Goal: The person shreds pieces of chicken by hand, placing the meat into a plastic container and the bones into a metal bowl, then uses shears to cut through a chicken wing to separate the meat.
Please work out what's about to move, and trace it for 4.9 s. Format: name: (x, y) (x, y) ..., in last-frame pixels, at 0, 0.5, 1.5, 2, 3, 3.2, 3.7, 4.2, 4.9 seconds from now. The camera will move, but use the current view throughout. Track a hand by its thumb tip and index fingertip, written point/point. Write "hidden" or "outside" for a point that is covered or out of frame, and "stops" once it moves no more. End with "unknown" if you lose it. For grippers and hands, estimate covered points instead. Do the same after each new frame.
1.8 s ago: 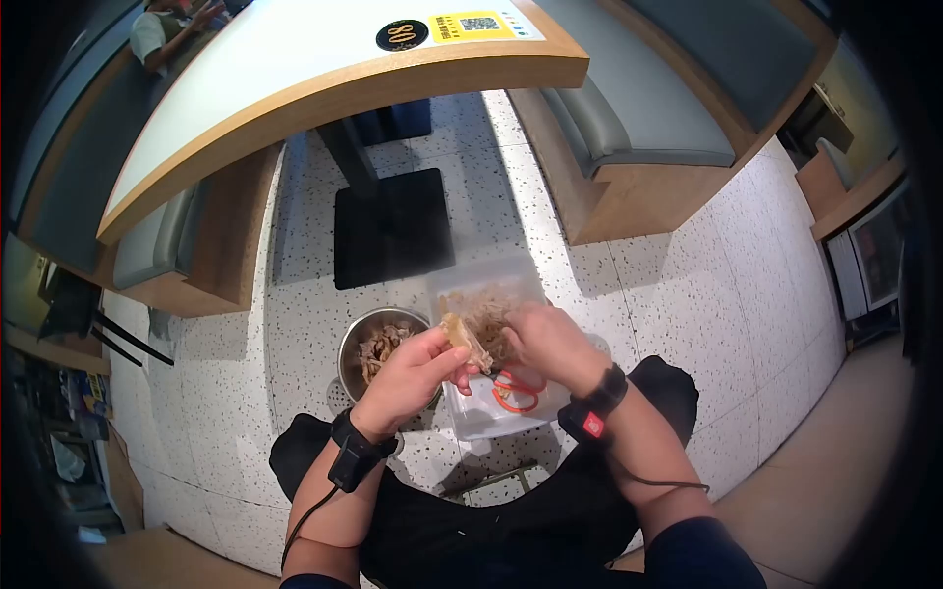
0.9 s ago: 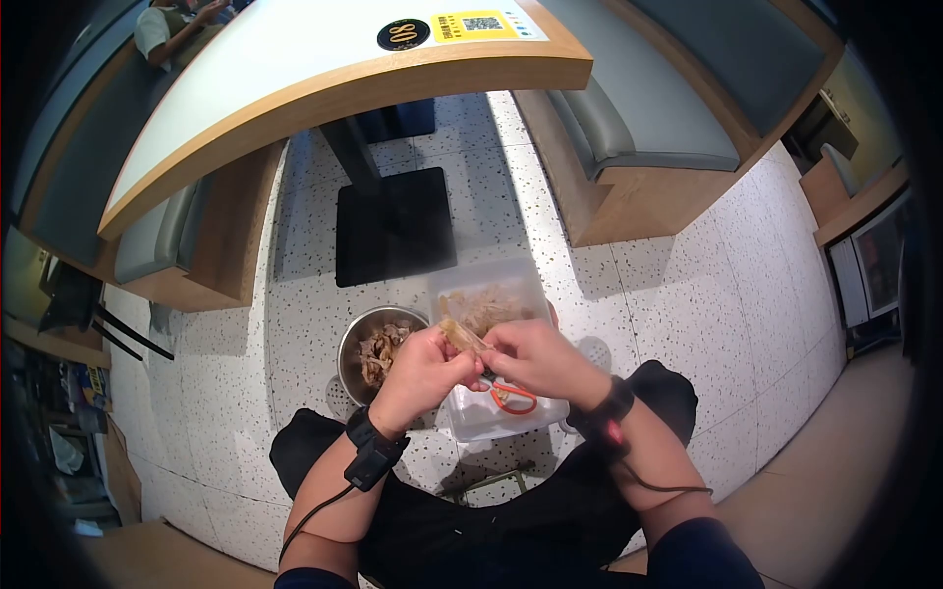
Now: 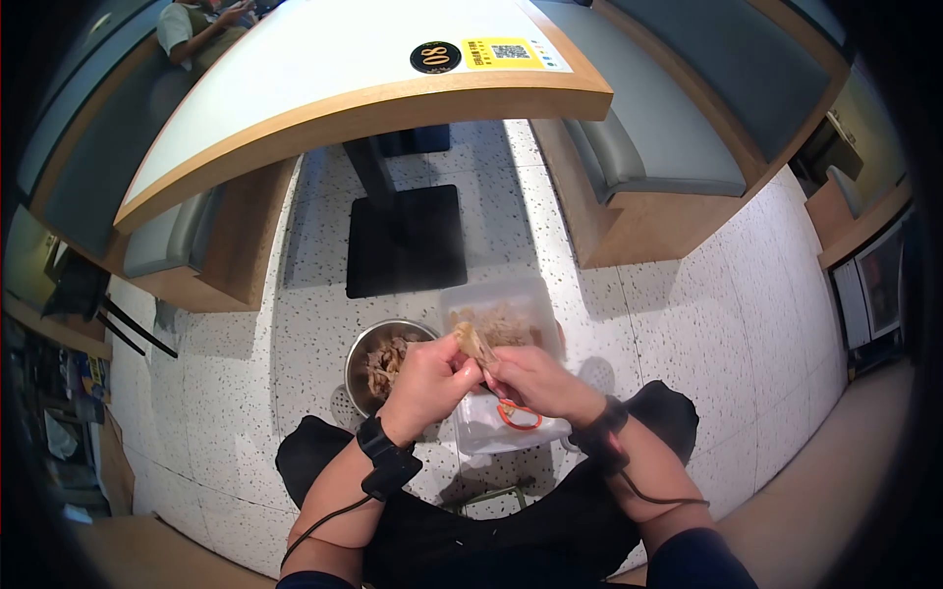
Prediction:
small piece of cooked chicken: (474, 346) (481, 347) (487, 356) (491, 354) (496, 366) (494, 363) (490, 363) (486, 364) (490, 355)
left hand: (470, 361)/(479, 359) (474, 358)/(473, 334) (470, 354)/(473, 337) (474, 353)/(482, 331) (490, 363)/(493, 349) (485, 366)/(492, 352) (478, 364)/(489, 349) (471, 362)/(486, 354) (474, 339)/(489, 342)
right hand: (492, 365)/(496, 387) (499, 361)/(502, 383) (503, 375)/(509, 391) (513, 373)/(519, 396) (498, 364)/(495, 382) (496, 373)/(499, 388) (496, 373)/(512, 398) (498, 370)/(504, 393) (501, 343)/(489, 358)

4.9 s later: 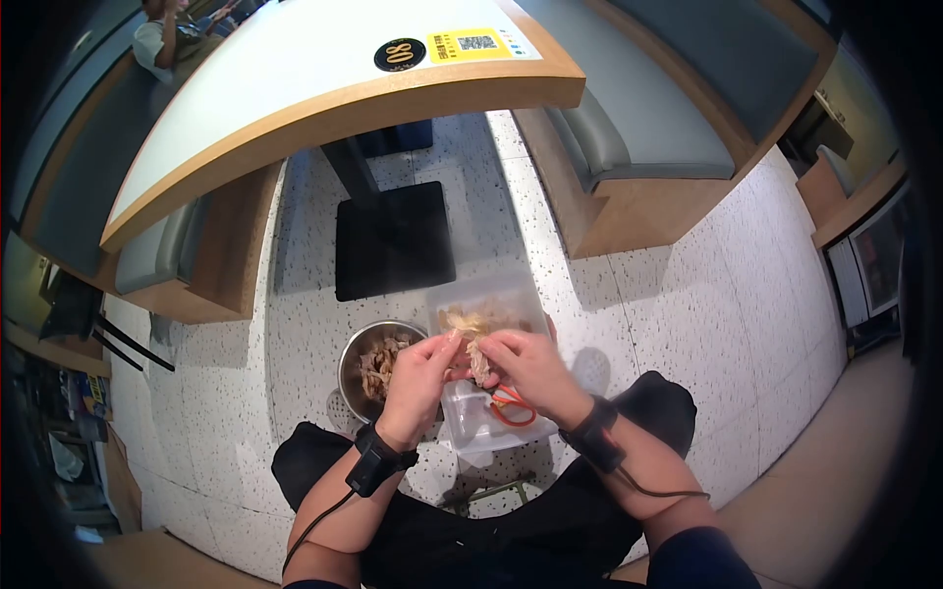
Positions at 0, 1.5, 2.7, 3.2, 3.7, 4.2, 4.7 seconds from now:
small piece of cooked chicken: (474, 353) (469, 351) (472, 358) (425, 338) (455, 360) (458, 361) (463, 361)
left hand: (457, 338)/(474, 341) (462, 375)/(466, 363) (460, 360)/(460, 361) (419, 342)/(437, 351) (467, 368)/(470, 362) (469, 374)/(473, 365) (464, 376)/(461, 366)
right hand: (484, 341)/(474, 357) (482, 366)/(470, 345) (481, 358)/(483, 369) (516, 331)/(521, 349) (477, 371)/(484, 376) (477, 374)/(486, 378) (468, 377)/(481, 379)

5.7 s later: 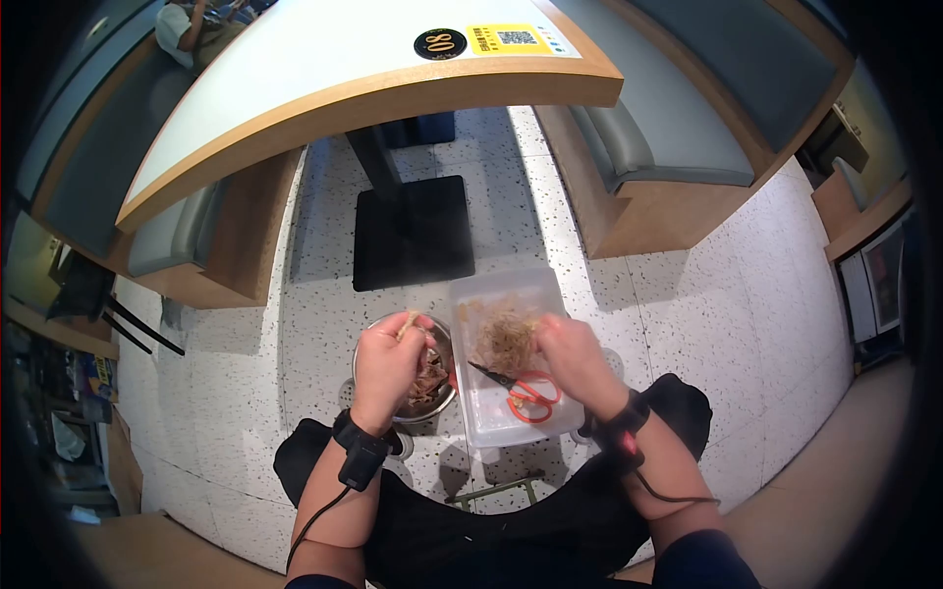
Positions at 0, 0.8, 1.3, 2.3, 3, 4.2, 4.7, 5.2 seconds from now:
small piece of cooked chicken: (408, 324) (373, 343) (364, 355) (424, 346) (465, 352) (470, 362) (474, 356) (489, 347)
left hand: (419, 330)/(433, 325) (386, 348)/(389, 339) (365, 357)/(373, 348) (430, 375)/(449, 343) (458, 377)/(467, 337) (465, 371)/(466, 365) (468, 367)/(465, 359) (484, 366)/(480, 356)
right hand: (536, 332)/(539, 344) (519, 357)/(525, 345) (514, 360)/(521, 336) (482, 364)/(477, 360) (470, 354)/(468, 359) (475, 370)/(477, 373) (473, 366)/(480, 359) (484, 356)/(496, 348)

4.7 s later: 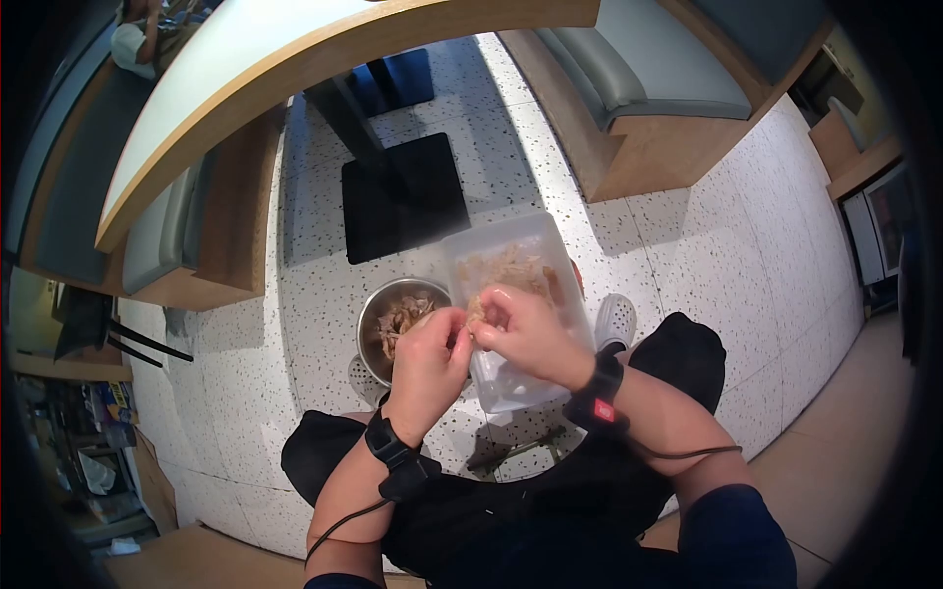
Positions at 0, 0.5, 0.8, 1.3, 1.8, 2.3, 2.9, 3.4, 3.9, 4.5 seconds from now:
small piece of cooked chicken: (474, 317) (489, 306) (491, 293) (487, 294) (483, 296) (479, 297) (483, 295) (487, 288) (484, 288) (492, 288)
left hand: (468, 330)/(465, 322) (486, 327)/(481, 317) (486, 314)/(478, 305) (496, 318)/(492, 299) (501, 302)/(498, 297) (466, 289)/(475, 289) (476, 301)/(473, 296) (471, 297)/(471, 294) (470, 298)/(465, 293) (485, 307)/(481, 302)
right hand: (474, 328)/(482, 319) (485, 316)/(497, 306) (492, 303)/(490, 285) (490, 303)/(494, 296) (508, 281)/(510, 278) (490, 298)/(484, 283) (498, 282)/(496, 283) (495, 288)/(485, 290) (502, 286)/(496, 287) (503, 282)/(494, 293)

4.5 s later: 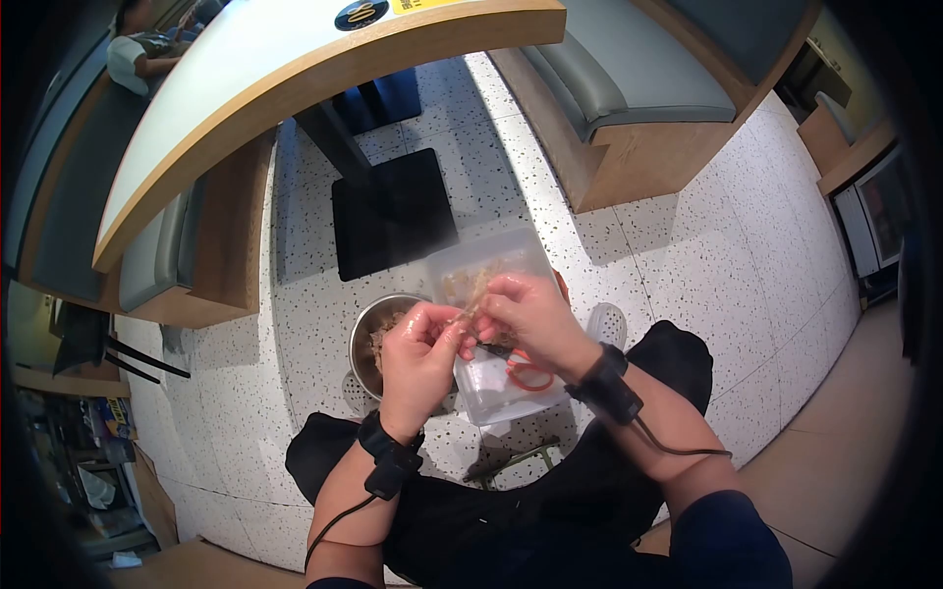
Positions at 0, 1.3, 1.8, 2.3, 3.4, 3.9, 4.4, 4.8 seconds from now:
small piece of cooked chicken: (471, 305) (473, 304) (368, 269) (372, 363) hidden hidden hidden hidden
left hand: (465, 323)/(462, 318) (463, 322)/(463, 318) (369, 287)/(367, 285) (365, 370)/(365, 367) (425, 363)/(411, 376) (380, 362)/(367, 365) (395, 362)/(375, 361) (390, 365)/(370, 361)
right hand: (483, 298)/(474, 309) (480, 307)/(483, 312) (494, 294)/(489, 291) (511, 313)/(502, 300) (493, 328)/(497, 299) (495, 330)/(494, 302) (492, 328)/(492, 297) (497, 325)/(500, 293)

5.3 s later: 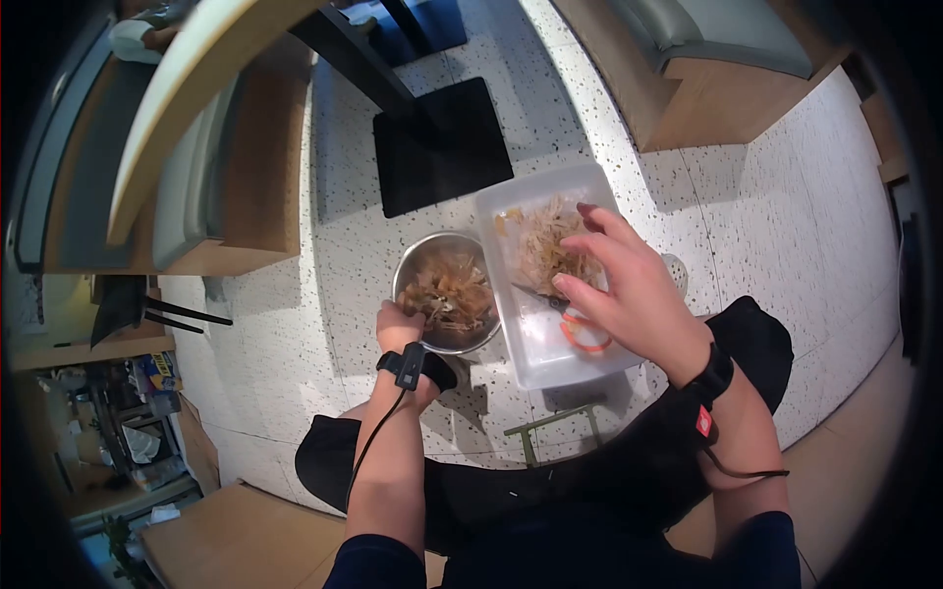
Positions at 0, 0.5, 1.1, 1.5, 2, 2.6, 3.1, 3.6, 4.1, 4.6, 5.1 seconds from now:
cooked chicken wing: (432, 296) (505, 302) (483, 214) (386, 216) (321, 230) (392, 227) (540, 240) (505, 251) (503, 267) stops
thin shred of chicken meat: hidden hidden (538, 371) (539, 348) (499, 316) hidden hidden hidden hidden hidden hidden
left hand: (419, 317)/(398, 310) (478, 338)/(466, 282) (474, 249)/(456, 224) (385, 252)/(380, 238) (317, 263)/(315, 247) (370, 272)/(355, 248) (513, 292)/(471, 212) (489, 260)/(483, 208) (517, 293)/(497, 225) stops
right hand: (566, 286)/(574, 247) (578, 286)/(553, 273) (588, 231)/(581, 231) (563, 348)/(571, 343) (538, 332)/(540, 326) (435, 283)/(443, 204) (587, 224)/(553, 203) (558, 278)/(547, 213) (541, 302)/(539, 255) (537, 301)/(540, 265) (536, 303)/(538, 264)

